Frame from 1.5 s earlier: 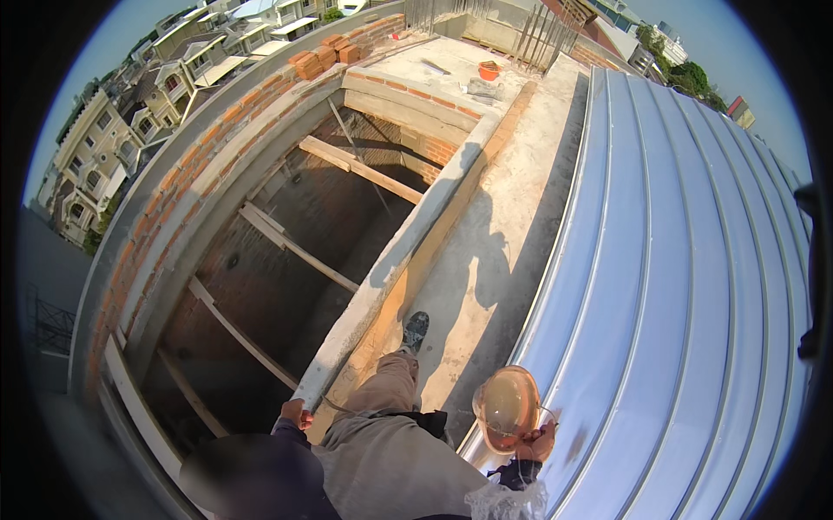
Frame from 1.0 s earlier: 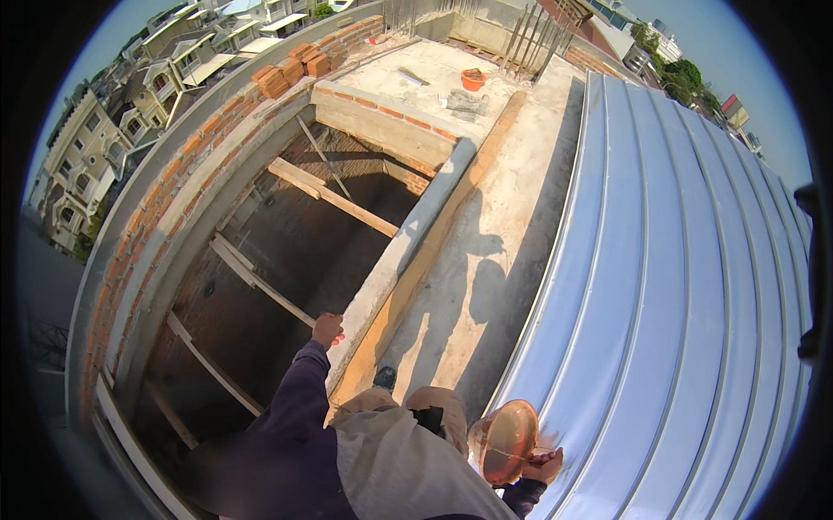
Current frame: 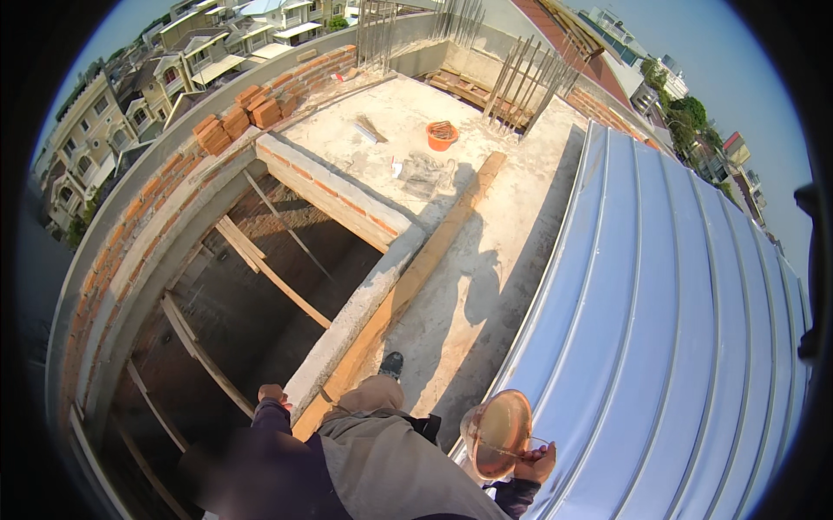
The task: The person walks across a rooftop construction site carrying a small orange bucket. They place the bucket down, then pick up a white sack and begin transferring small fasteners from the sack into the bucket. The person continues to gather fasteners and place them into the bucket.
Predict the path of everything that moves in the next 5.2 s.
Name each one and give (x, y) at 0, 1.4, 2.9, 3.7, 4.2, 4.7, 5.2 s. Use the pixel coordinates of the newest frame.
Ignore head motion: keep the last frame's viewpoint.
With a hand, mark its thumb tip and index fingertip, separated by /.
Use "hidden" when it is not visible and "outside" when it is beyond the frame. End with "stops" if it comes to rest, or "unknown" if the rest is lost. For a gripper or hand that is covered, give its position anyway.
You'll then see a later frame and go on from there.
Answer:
dirty brown bucket: (498, 433) (562, 136) (592, 116) (591, 103) (590, 97) (594, 99) (569, 64)
left hand: (279, 386)/(283, 390) (589, 140)/(580, 151) (577, 104)/(574, 112) (582, 97)/(579, 100) (582, 86)/(580, 90) (552, 73)/(547, 79) (558, 74)/(555, 80)
right hand: (558, 442)/(547, 450) (589, 137)/(580, 140) (609, 128)/(607, 127) (605, 111)/(603, 111) (603, 109)/(600, 109) (603, 103)/(602, 104) (579, 72)/(577, 72)

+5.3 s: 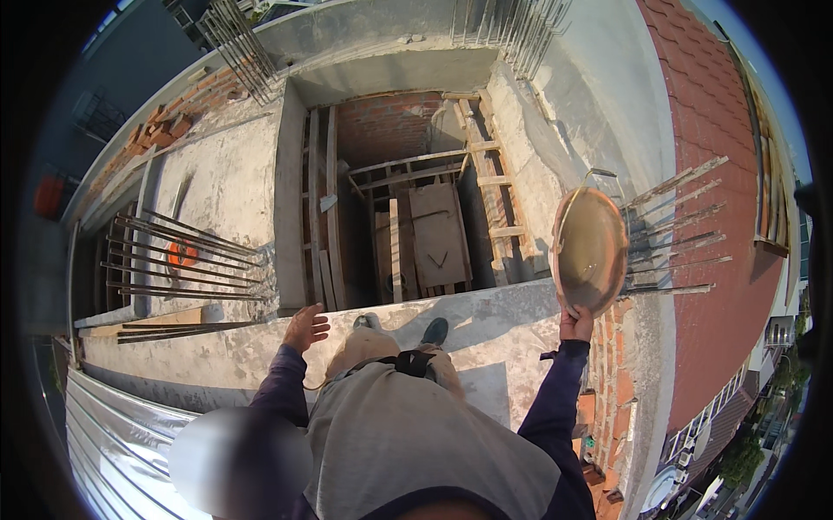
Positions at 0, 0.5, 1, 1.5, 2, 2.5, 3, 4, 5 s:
dirty brown bucket: (590, 252) (551, 350) (562, 323) (579, 323) (549, 371) (543, 343) (420, 236) (426, 291) (379, 292)
left hand: (319, 305)/(320, 308) (342, 302)/(339, 306) (343, 290)/(343, 295) (340, 313)/(339, 316) (346, 308)/(345, 312) (206, 327)/(209, 350) (177, 328)/(174, 342) (146, 318)/(148, 325) (275, 365)/(280, 374)
right hand: (576, 308)/(578, 302) (543, 393)/(543, 382) (555, 367)/(554, 357) (563, 364)/(563, 355) (539, 411)/(538, 403) (543, 396)/(547, 388) (440, 263)/(437, 266) (447, 316)/(447, 312) (406, 295)/(412, 292)

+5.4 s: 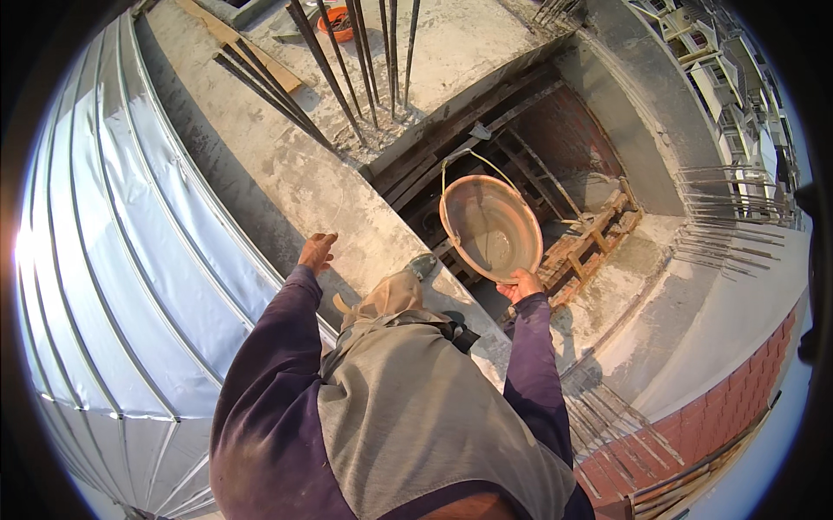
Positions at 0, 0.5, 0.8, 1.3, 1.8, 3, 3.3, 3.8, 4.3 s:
dirty brown bucket: (491, 230) (503, 295) (501, 367) (573, 376) (502, 393) (266, 175) (229, 150) (227, 100) (303, 83)
left hand: (336, 234)/(327, 238) (351, 241)/(343, 244) (368, 235)/(359, 234) (393, 246)/(382, 240) (349, 305)/(338, 302) (237, 266)/(244, 269) (233, 281)/(242, 285) (223, 242)/(223, 242) (147, 91)/(153, 95)
right hand: (512, 272)/(508, 270) (504, 340)/(499, 337) (505, 376)/(501, 375) (588, 376)/(587, 370) (502, 397)/(498, 393) (301, 166)/(309, 150) (258, 137)/(268, 129) (253, 103)/(266, 96) (305, 100)/(310, 103)

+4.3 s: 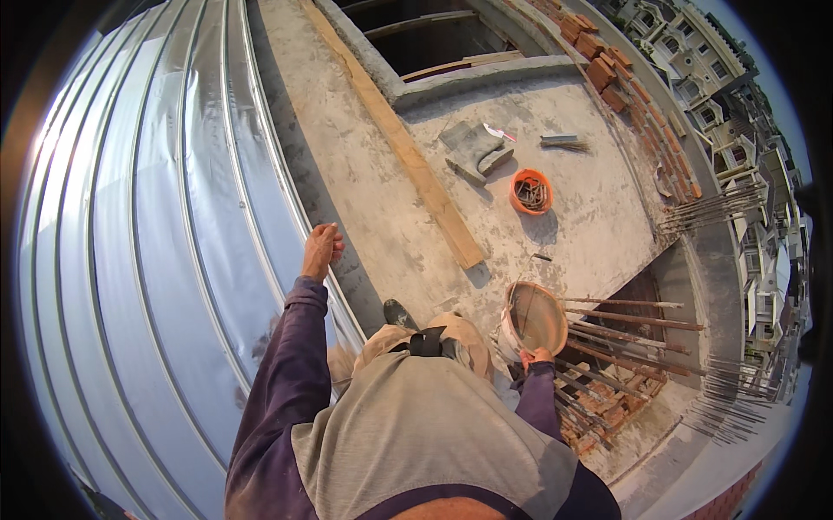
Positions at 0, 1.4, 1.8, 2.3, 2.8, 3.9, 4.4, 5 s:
dirty brown bucket: (534, 321) (376, 76) (407, 88) (507, 107) (545, 135) stops
bunch of bent rebar stirrups: hidden hidden hidden hidden (532, 218) (542, 162) stops
bunch of bent rebar stirrups: hidden hidden hidden hidden hidden (535, 169) (523, 205) (556, 188)
left hand: (336, 228)/(338, 231) (341, 99)/(345, 117) (375, 125)/(377, 130) (470, 127)/(467, 130) (527, 148)/(523, 154) (513, 191)/(502, 199) stops
right hand: (537, 349)/(534, 346) (397, 118)/(408, 122) (426, 129)/(439, 142) (533, 204)/(544, 212) (528, 204)/(547, 199) (554, 172)/(559, 171) (527, 206)/(536, 208) (561, 193)/(567, 198)

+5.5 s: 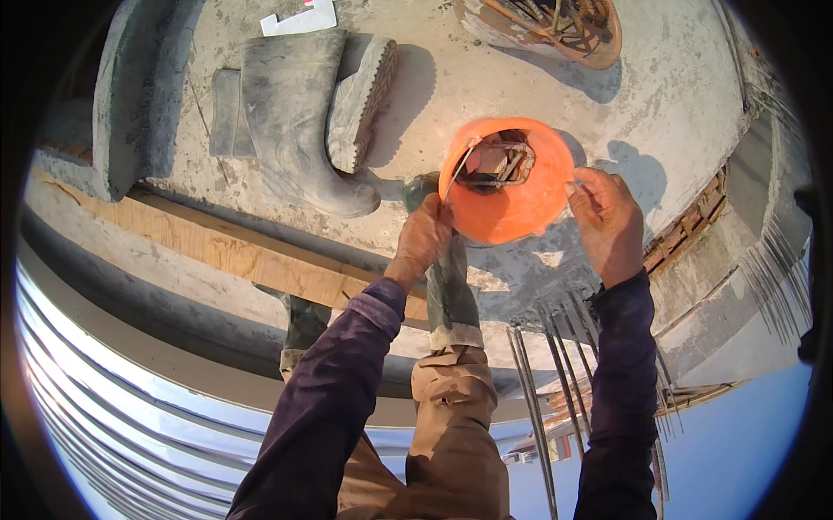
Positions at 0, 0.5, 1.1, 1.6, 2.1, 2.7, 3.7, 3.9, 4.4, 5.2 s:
bright orange bucket: (508, 179) (505, 179) (506, 178) (506, 215) (506, 216) (507, 222) (502, 225) stops
small bunch of bent rebar stirrups: (505, 162) (501, 160) (507, 161) (497, 219) (588, 261) hidden hidden hidden hidden hidden
white knit work glove: hidden hidden hidden hidden (491, 200) (491, 200) (491, 200) (491, 200) (475, 249) (440, 294)
left hand: (451, 205)/(443, 206) (450, 206)/(442, 212) (450, 207)/(443, 211) (456, 219)/(447, 216) (454, 217)/(447, 210) (460, 221)/(452, 214) (453, 229)/(446, 220) (454, 229)/(448, 219) (459, 247)/(438, 241) (433, 287)/(436, 291)
right hand: (578, 191)/(587, 172) (512, 158)/(530, 141) (488, 194)/(494, 180) (487, 256)/(506, 244) (615, 302)/(625, 313) (524, 216)/(526, 214) (662, 233)/(646, 221) (528, 203)/(525, 203) (491, 283)/(498, 273) (487, 237)/(492, 228)

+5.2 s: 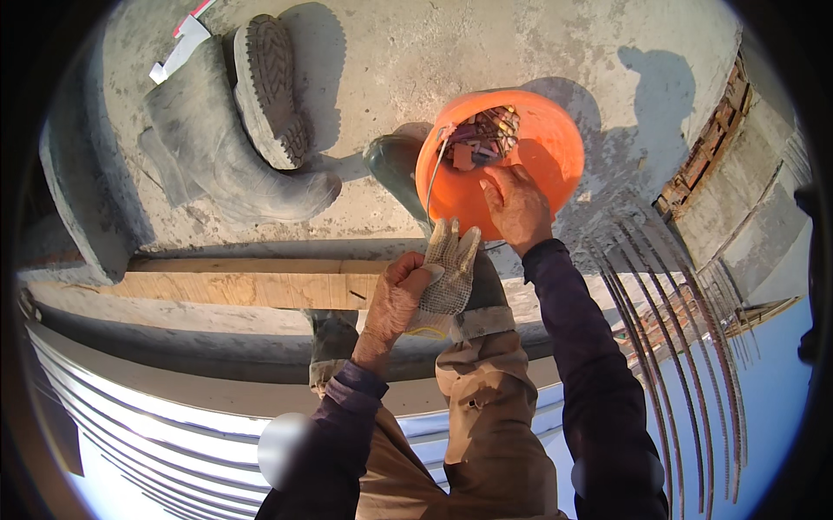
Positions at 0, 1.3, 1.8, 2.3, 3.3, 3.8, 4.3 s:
bright orange bucket: (500, 164) (491, 166) (502, 190) (278, 450) outside outside (145, 510)
white knit work glove: (445, 273) (412, 292) (381, 324) (315, 464) (261, 514) outside (187, 514)
left hand: (432, 268)/(439, 270) (417, 273)/(408, 271) (376, 291)/(378, 266) (278, 458)/(286, 421) (240, 519)/(247, 504) outside (169, 509)/(165, 501)
right hand: (486, 186)/(491, 172) (414, 206)/(431, 162) (425, 260)/(436, 226) (347, 513)/(331, 497) unknown

